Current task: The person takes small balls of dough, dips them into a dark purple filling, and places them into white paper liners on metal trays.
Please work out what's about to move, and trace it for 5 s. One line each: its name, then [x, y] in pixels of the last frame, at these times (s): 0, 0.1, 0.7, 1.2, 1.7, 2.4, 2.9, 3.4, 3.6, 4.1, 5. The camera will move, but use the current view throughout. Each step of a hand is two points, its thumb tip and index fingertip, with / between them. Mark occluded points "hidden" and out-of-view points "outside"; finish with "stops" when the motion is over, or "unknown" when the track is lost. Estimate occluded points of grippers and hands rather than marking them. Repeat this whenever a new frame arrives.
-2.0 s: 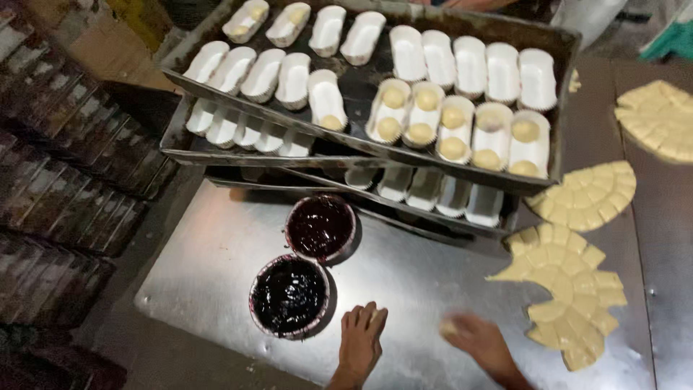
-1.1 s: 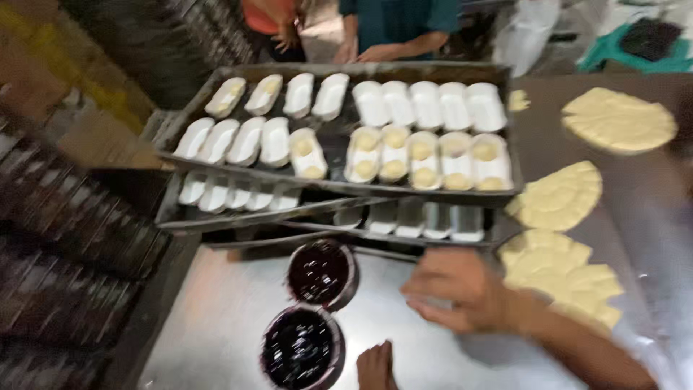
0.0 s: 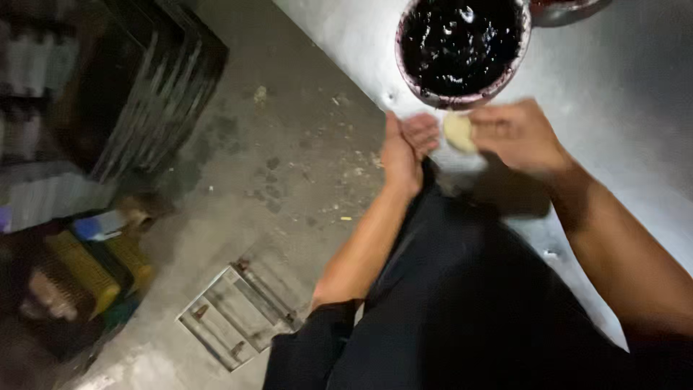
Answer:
pale dough ball: [459, 132] [428, 102] [473, 156] [649, 205] hidden hidden [547, 241] outside outside outside outside
pale dough ball: hidden hidden hidden hidden hidden [635, 205] hidden hidden hidden [504, 163] [492, 67]
left hand: [388, 130]/[415, 127] [367, 126]/[397, 119] [455, 134]/[480, 144] outside [688, 231]/[688, 229] [633, 193]/[641, 196] [510, 191]/[521, 173] [489, 164]/[506, 148] [489, 158]/[499, 144] [501, 179]/[511, 162] [396, 138]/[427, 147]
right hand: [460, 133]/[448, 129] [444, 120]/[426, 103] [519, 152]/[508, 146] outside [634, 295]/[648, 283] [606, 260]/[622, 252] [555, 243]/[563, 242] outside outside outside [502, 80]/[489, 66]

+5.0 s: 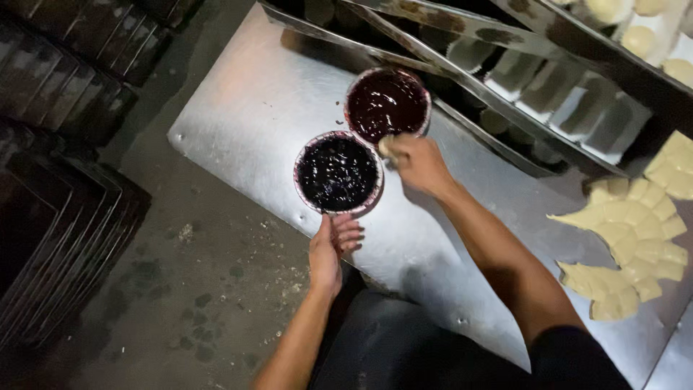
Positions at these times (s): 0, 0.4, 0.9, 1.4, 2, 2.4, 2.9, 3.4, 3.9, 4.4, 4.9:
pale dough ball: [388, 148] [389, 183] [456, 198] [572, 232] [568, 340] [547, 336] [522, 330] [499, 325] outside outside outside
pale dough ball: hidden hidden hidden hidden [658, 306] [670, 294] [554, 255] [405, 239] [422, 233] [411, 229] [671, 303]
left hand: [322, 216]/[351, 219] [340, 184]/[353, 177] [476, 217]/[478, 188] [643, 259]/[647, 244] [564, 287]/[551, 282] [639, 304]/[649, 286] [527, 240]/[529, 241] [388, 236]/[391, 228] [407, 246]/[418, 233] [418, 259]/[418, 241] [617, 309]/[619, 308]
right hand: [398, 157]/[386, 148] [398, 169]/[386, 164] [522, 266]/[549, 236] [692, 299]/outside [605, 353]/[620, 340] [580, 311]/[588, 296] [544, 287]/[550, 278] [509, 313]/[513, 311] outside outside [677, 277]/[649, 276]

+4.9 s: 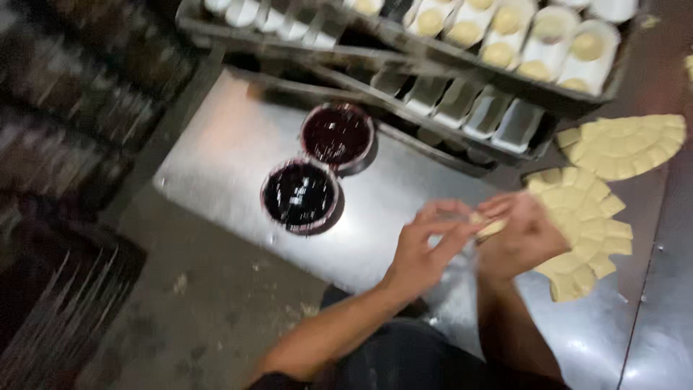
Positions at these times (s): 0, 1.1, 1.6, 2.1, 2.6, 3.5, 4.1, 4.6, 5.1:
pale dough ball: [480, 220] [336, 222] [465, 214] [483, 208] [525, 303] hidden hidden hidden outside
pale dough ball: hidden hidden hidden hidden [564, 246] [563, 245] [393, 220] hidden hidden
left hand: [463, 237]/[467, 237] [302, 210]/[327, 209] [453, 209]/[463, 202] [483, 215]/[490, 205] [504, 249]/[506, 244] [546, 252]/[543, 249] [395, 218]/[385, 201] [386, 228]/[400, 215] [385, 219]/[393, 207]
right hand: [492, 204]/[483, 209] [341, 207]/[332, 213] [472, 212]/[486, 205] [516, 261]/[525, 246] [530, 300]/[544, 286] [474, 265]/[474, 255] [466, 264]/[469, 258] [464, 187]/[474, 173] outside

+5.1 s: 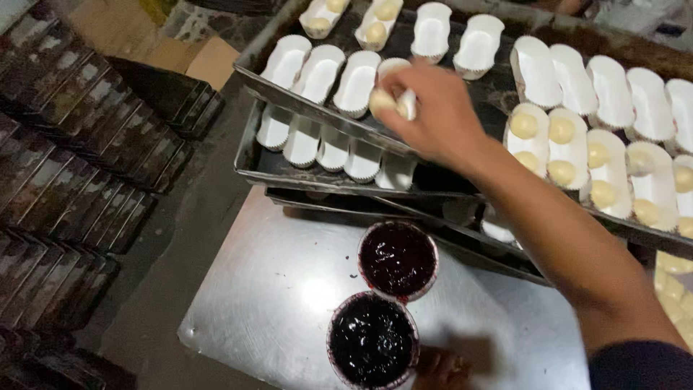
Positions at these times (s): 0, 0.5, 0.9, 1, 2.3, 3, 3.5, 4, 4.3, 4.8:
pale dough ball: hidden hidden hidden hidden hidden outside outside outside [555, 385] [513, 378]
left hand: [454, 373]/[461, 355] [463, 379]/[466, 369] outside outside outside outside outside outside [516, 370]/[506, 359] outside/[495, 370]
right hand: [384, 113]/[391, 95] [442, 162]/[442, 153] outside outside outside outside outside outside outside outside

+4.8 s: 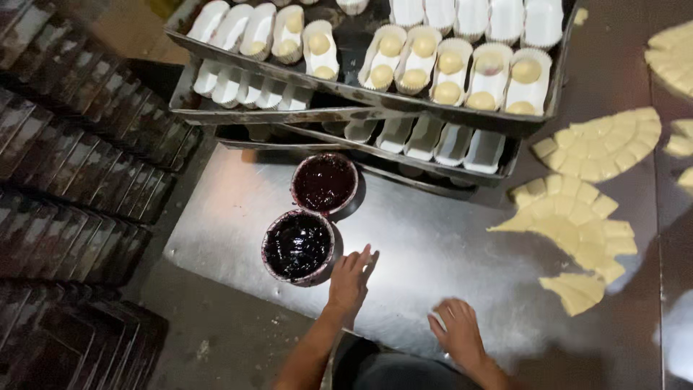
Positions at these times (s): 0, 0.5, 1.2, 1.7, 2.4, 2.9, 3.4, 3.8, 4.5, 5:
pale dough ball: hidden [378, 204] [271, 27] stops
pale dough ball: [381, 261] [361, 263] [361, 267] [365, 268] [286, 305] [287, 298] [340, 299] [411, 266] [572, 377] hidden
pale dough ball: hidden hidden hidden hidden hidden hidden hidden hidden [598, 320] [616, 309]
left hand: [356, 280]/[371, 258] [358, 284]/[368, 263] [368, 276]/[370, 263] [371, 264]/[368, 249] [266, 303]/[290, 306] [263, 286]/[288, 277] [317, 297]/[324, 288] [402, 269]/[402, 247] [474, 328]/[479, 317] [592, 322]/[597, 304]
right hand: [432, 319]/[437, 312] [354, 205]/[348, 182] [231, 49]/[238, 44] [403, 245]/[404, 233] [295, 298]/[291, 293] [298, 279]/[290, 286] [348, 349]/[343, 333] [429, 296]/[432, 279] [545, 358]/[550, 340] [493, 322]/[501, 304]

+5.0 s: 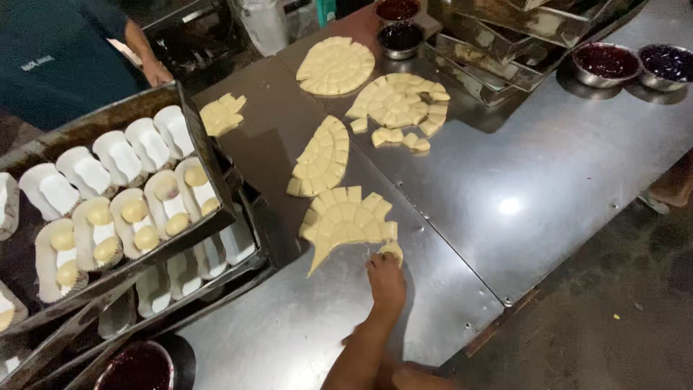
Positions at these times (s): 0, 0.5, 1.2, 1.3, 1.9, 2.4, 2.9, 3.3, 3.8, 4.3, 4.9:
pale dough ball: hidden hidden [301, 367] [157, 386] outside stops
pale dough ball: [390, 255] hidden hidden hidden hidden outside outside outside outside outside hidden
left hand: [397, 269]/[389, 254] [300, 325]/[297, 319] outside outside outside outside outside outside outside outside [312, 273]/[312, 265]
right hand: [346, 348]/[339, 328] [324, 375]/[318, 364] outside outside outside outside outside outside outside outside [356, 321]/[347, 312]

